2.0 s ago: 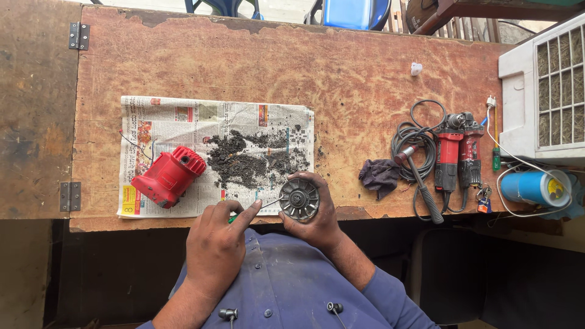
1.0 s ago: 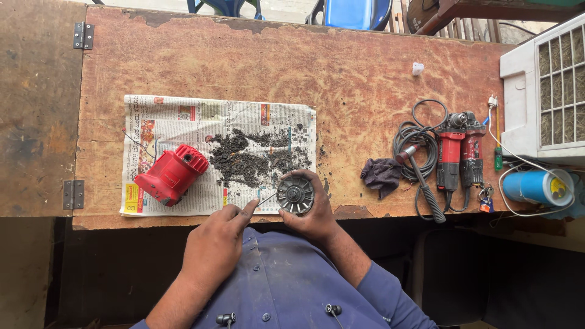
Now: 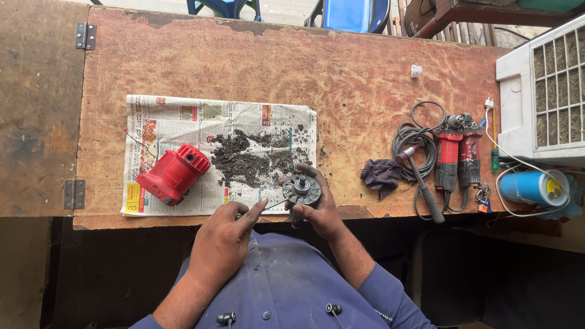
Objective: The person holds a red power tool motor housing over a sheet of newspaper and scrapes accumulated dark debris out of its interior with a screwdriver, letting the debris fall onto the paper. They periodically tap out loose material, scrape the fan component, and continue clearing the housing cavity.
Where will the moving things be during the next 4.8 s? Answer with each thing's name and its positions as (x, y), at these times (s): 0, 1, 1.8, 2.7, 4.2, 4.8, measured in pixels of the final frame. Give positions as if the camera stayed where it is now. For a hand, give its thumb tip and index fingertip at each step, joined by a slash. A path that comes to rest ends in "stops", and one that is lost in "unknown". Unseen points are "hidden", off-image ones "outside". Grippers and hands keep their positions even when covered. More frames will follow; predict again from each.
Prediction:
metal motor rotor with fan: (300, 196) (300, 191) (296, 190) (291, 193) (268, 214) (271, 215)
left hand: (250, 226)/(265, 201) (259, 238)/(275, 209) (254, 241)/(274, 210) (253, 239)/(264, 211) (269, 226)/(247, 181) (271, 227)/(249, 180)
right hand: (297, 209)/(299, 166) (280, 201)/(308, 168) (277, 196)/(302, 169) (275, 205)/(297, 173) (259, 230)/(272, 188) (262, 228)/(275, 187)

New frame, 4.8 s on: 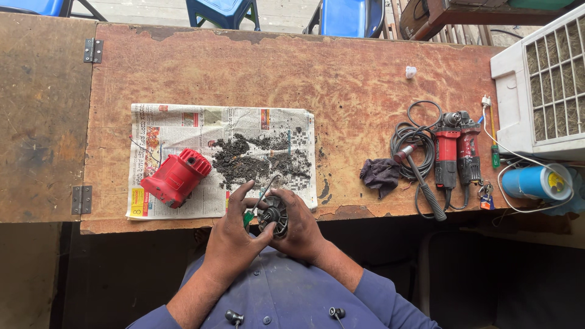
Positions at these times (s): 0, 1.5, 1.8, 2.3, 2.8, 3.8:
metal motor rotor with fan: (271, 217) (327, 154) (355, 138) (353, 147) (317, 119) (304, 113)
green-handled screwdriver with bent tip: (256, 205) (227, 204) (213, 212) (194, 216) (203, 215) (206, 222)
left hand: (272, 228)/(249, 183) (240, 208)/(231, 188) (224, 214)/(218, 200) (203, 222)/(201, 206) (210, 221)/(209, 207) (214, 227)/(210, 214)
right hand: (264, 231)/(275, 190) (313, 166)/(331, 138) (341, 141)/(374, 113) (347, 158)/(360, 143) (321, 120)/(337, 95) (298, 117)/(320, 92)

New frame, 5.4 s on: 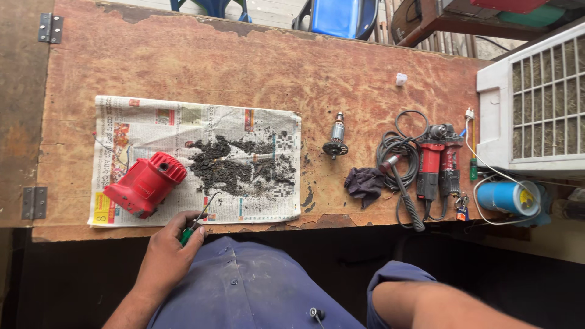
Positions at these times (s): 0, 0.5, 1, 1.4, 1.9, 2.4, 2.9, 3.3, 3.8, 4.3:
red motor housing: (146, 185) (146, 185) (146, 185) (146, 185) (158, 186) (218, 191) (253, 196) (260, 199) stops
green-handled screwdriver with bent tip: (197, 222) (196, 223) (183, 219) (118, 219) (148, 191) (209, 176) (223, 188) (231, 186) (241, 192) (231, 193)
left hand: (202, 229)/(198, 215) (203, 230)/(199, 215) (186, 225)/(183, 214) (138, 210)/(140, 224) (170, 185)/(170, 188) (218, 184)/(223, 172) (230, 194)/(230, 180) (237, 195)/(236, 185) (245, 199)/(242, 196) (242, 197)/(238, 193)

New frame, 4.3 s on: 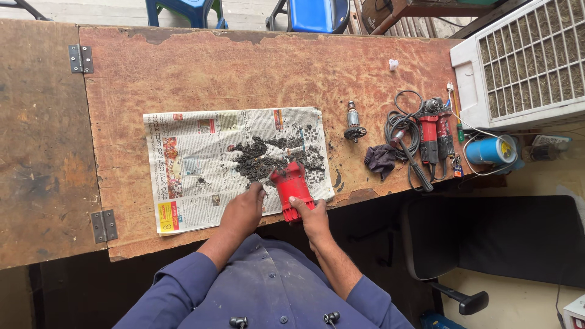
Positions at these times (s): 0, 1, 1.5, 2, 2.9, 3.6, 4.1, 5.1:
red motor housing: (292, 190) (301, 194) (299, 198) (330, 192) (323, 178) (325, 177) (325, 177) (240, 170)
green-handled screwdriver with bent tip: (257, 189) hidden hidden (125, 186) (202, 158) (197, 155) (200, 153) (145, 215)
sheet of newspaper: (239, 167) (239, 167) (239, 167) (230, 165) (260, 161) (260, 158) (263, 157) (237, 165)
left hand: (268, 191)/(262, 188) (268, 200)/(288, 172) (258, 195)/(281, 175) (155, 171)/(109, 175) (214, 158)/(199, 156) (211, 155)/(200, 157) (219, 152)/(208, 154) (159, 215)/(146, 215)
right hand: (291, 196)/(306, 198) (299, 205)/(319, 201) (295, 217)/(320, 200) (327, 213)/(313, 190) (306, 198)/(309, 170) (305, 197)/(310, 167) (306, 197)/(310, 168) (258, 189)/(248, 148)

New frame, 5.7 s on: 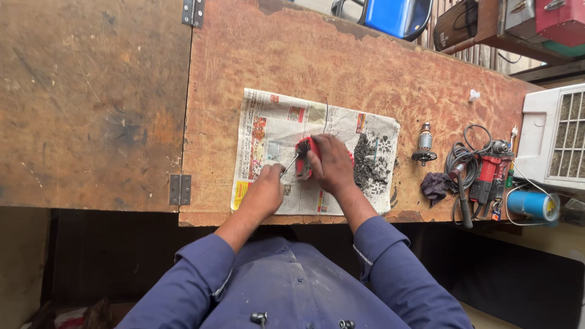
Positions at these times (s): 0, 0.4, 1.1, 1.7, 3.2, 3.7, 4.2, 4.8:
green-handled screwdriver with bent tip: (283, 172) (283, 167) (275, 164) (278, 163) (276, 159) (279, 162) (275, 167) (283, 179)
left hand: (283, 180)/(283, 163) (283, 176)/(288, 160) (266, 174)/(280, 165) (267, 175)/(281, 166) (267, 170)/(280, 161) (270, 173)/(281, 162) (268, 177)/(281, 169) (275, 189)/(286, 178)
right hand: (307, 153)/(314, 137) (316, 121)/(320, 125) (306, 125)/(310, 133) stops

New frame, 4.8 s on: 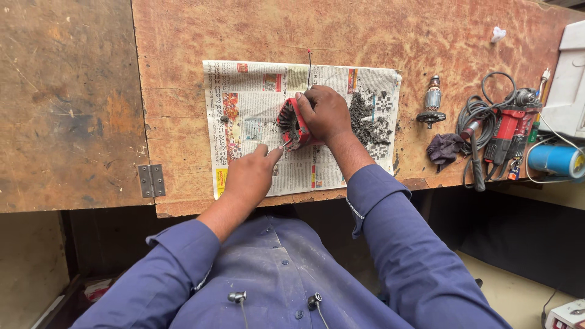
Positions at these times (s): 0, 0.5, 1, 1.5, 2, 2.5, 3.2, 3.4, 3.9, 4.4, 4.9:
green-handled screwdriver with bent tip: (275, 152) (263, 137) (263, 137) (262, 145) (268, 143) (277, 147) (272, 143) (266, 137) (243, 131) (251, 123) (276, 126)
left hand: (267, 164)/(278, 150) (252, 145)/(269, 136) (253, 147)/(266, 137) (266, 151)/(266, 143) (274, 144)/(275, 139) (279, 151)/(279, 142) (264, 153)/(273, 139) (264, 147)/(273, 136) (246, 138)/(251, 134) (250, 126)/(250, 125) (277, 134)/(275, 129)

